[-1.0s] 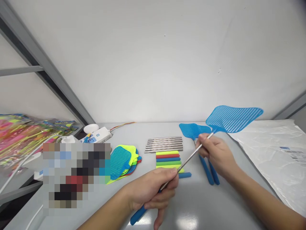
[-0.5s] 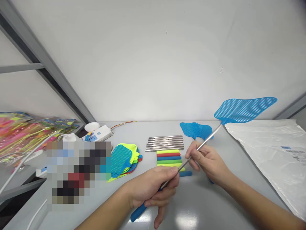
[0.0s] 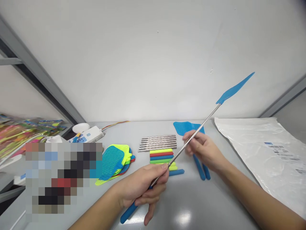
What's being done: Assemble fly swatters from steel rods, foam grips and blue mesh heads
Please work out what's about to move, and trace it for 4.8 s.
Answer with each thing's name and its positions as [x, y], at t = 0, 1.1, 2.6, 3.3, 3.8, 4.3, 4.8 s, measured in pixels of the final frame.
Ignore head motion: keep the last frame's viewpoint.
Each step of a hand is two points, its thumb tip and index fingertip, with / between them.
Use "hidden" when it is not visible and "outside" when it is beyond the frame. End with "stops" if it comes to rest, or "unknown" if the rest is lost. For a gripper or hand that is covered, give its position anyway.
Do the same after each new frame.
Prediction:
blue telescopic fly swatter: [190, 141] [205, 132] [206, 128] [212, 131] [213, 136] [218, 141] [218, 152]
left hand: [169, 164]/[162, 184] [167, 165]/[162, 185] [163, 164]/[157, 182] [164, 168]/[162, 186] [164, 169]/[166, 189] [164, 172]/[165, 193] [166, 178]/[168, 198]
right hand: [190, 139]/[184, 141] [195, 134]/[189, 143] [194, 133]/[188, 142] [207, 124]/[200, 135] [203, 131]/[184, 129] [188, 144]/[168, 145] [188, 146]/[165, 154]

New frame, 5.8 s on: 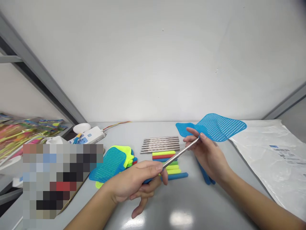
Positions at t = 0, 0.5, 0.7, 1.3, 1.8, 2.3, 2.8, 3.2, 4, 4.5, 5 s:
blue telescopic fly swatter: [192, 144] [200, 149] [192, 149] [182, 148] [175, 149] [169, 143] [193, 138] [223, 144] [216, 151] [214, 154] [214, 154]
left hand: [161, 166]/[167, 184] [164, 168]/[171, 191] [165, 166]/[171, 186] [158, 161]/[163, 180] [162, 159]/[165, 177] [163, 151]/[164, 166] [209, 150]/[200, 155] [229, 164]/[224, 161] [216, 197]/[210, 176] [219, 199]/[211, 177] [177, 192]/[173, 186]
right hand: [200, 132]/[191, 129] [210, 144]/[204, 140] [195, 143]/[194, 140] [206, 126]/[203, 123] [195, 132]/[192, 130] [189, 135]/[183, 139] [203, 161]/[197, 147] [230, 166]/[218, 164] [218, 165]/[210, 155] [217, 167]/[210, 158] [175, 143]/[171, 143]

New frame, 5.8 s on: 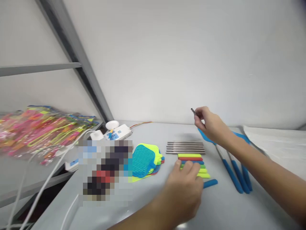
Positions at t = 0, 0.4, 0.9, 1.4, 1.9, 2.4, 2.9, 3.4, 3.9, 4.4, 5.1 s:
telescopic steel rod: [197, 116] [258, 139] [253, 150] [226, 141] [216, 146] [217, 150] [200, 165] [204, 167] [202, 174] [179, 158] [190, 161]
blue foam grip: [207, 185] [218, 176] [209, 174] [197, 168] [193, 168] [191, 167] [185, 172] [195, 178] [190, 189] [183, 200] [194, 204]
blue mesh swatter head: [142, 161] [142, 161] [142, 161] [142, 161] [142, 161] [142, 161] [142, 161] [142, 161] [142, 161] [141, 163] [205, 121]
left hand: [203, 192]/[198, 186] [207, 178]/[209, 177] [208, 178]/[209, 175] [197, 167]/[201, 162] [198, 166]/[202, 167] [171, 143]/[192, 159] [164, 140]/[188, 153] [198, 161]/[214, 189] [218, 188]/[202, 213] [183, 161]/[189, 186] [193, 162]/[199, 189]
right hand: [195, 118]/[194, 115] [251, 143]/[253, 141] [284, 118]/[273, 148] [236, 110]/[233, 140] [221, 108]/[231, 133] [242, 108]/[249, 140] [237, 124]/[240, 170] [210, 126]/[221, 153] [157, 142]/[156, 144] [140, 160]/[151, 152] [210, 119]/[214, 128]

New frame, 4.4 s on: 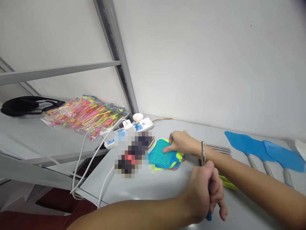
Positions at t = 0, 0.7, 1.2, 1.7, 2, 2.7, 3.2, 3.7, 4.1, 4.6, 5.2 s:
telescopic steel rod: [204, 158] [216, 163] [233, 175] [233, 175] [231, 174] [228, 173] [226, 171] [228, 170] [226, 167] [226, 169] [220, 166]
blue foam grip: [209, 198] [213, 202] [217, 208] [217, 208] [213, 205] [211, 200] [207, 195] [209, 197] [207, 196] [206, 192] [205, 194]
blue mesh swatter head: [162, 154] [243, 124] [261, 146] [261, 146] [258, 146] [255, 145] [259, 145] [257, 145] [251, 146] [258, 143] [253, 144]
left hand: [209, 161]/[213, 188] [220, 165]/[224, 194] [233, 180]/[237, 209] [231, 177]/[238, 208] [230, 177]/[234, 204] [227, 171]/[239, 190] [224, 166]/[232, 181] [225, 167]/[232, 182] [224, 165]/[232, 178] [225, 166]/[233, 179] [227, 170]/[222, 179]
right hand: [161, 151]/[171, 146] [250, 122]/[253, 133] [268, 147]/[265, 155] [267, 148]/[259, 150] [264, 148]/[256, 149] [260, 146]/[258, 155] [260, 146]/[257, 154] [260, 145]/[257, 156] [253, 146]/[255, 162] [259, 146]/[262, 168] [252, 148]/[260, 172]

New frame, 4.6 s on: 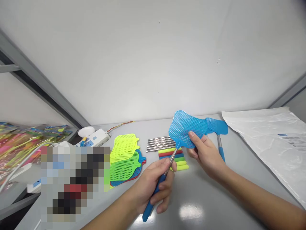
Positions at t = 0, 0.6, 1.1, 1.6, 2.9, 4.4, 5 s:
telescopic steel rod: [171, 162] [168, 161] [169, 162] [167, 173] [186, 151] [199, 140] [199, 138]
blue foam grip: [154, 196] [152, 199] [150, 202] [148, 210] [144, 217] [136, 213] [128, 207]
blue mesh swatter head: [188, 130] [185, 132] [185, 131] [188, 138] [227, 96] [287, 57] [285, 66]
left hand: [170, 159]/[177, 169] [173, 162]/[171, 173] [171, 161]/[174, 172] [172, 161]/[174, 176] [175, 167]/[172, 186] [173, 166]/[167, 185] [166, 163]/[158, 181]
right hand: [189, 132]/[196, 149] [184, 136]/[194, 153] [185, 136]/[194, 155] [173, 156]/[183, 164] [193, 132]/[185, 136] [210, 122]/[202, 133] [200, 128]/[190, 140]

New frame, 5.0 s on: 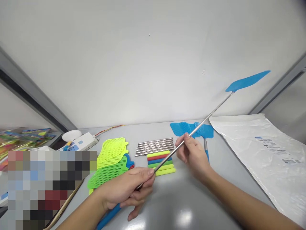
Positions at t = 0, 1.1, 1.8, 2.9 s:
telescopic steel rod: [184, 142] [189, 139] [202, 140] [208, 137]
blue foam grip: [111, 214] [112, 213] [140, 174] [140, 167]
blue mesh swatter head: [247, 82] [257, 76] [267, 103] hidden
left hand: [152, 167]/[144, 185] [156, 169]/[151, 188] [152, 173]/[148, 188] [152, 158]/[144, 172]
right hand: [185, 132]/[176, 144] [187, 129]/[182, 138] [219, 116]/[215, 131] [224, 123]/[200, 121]

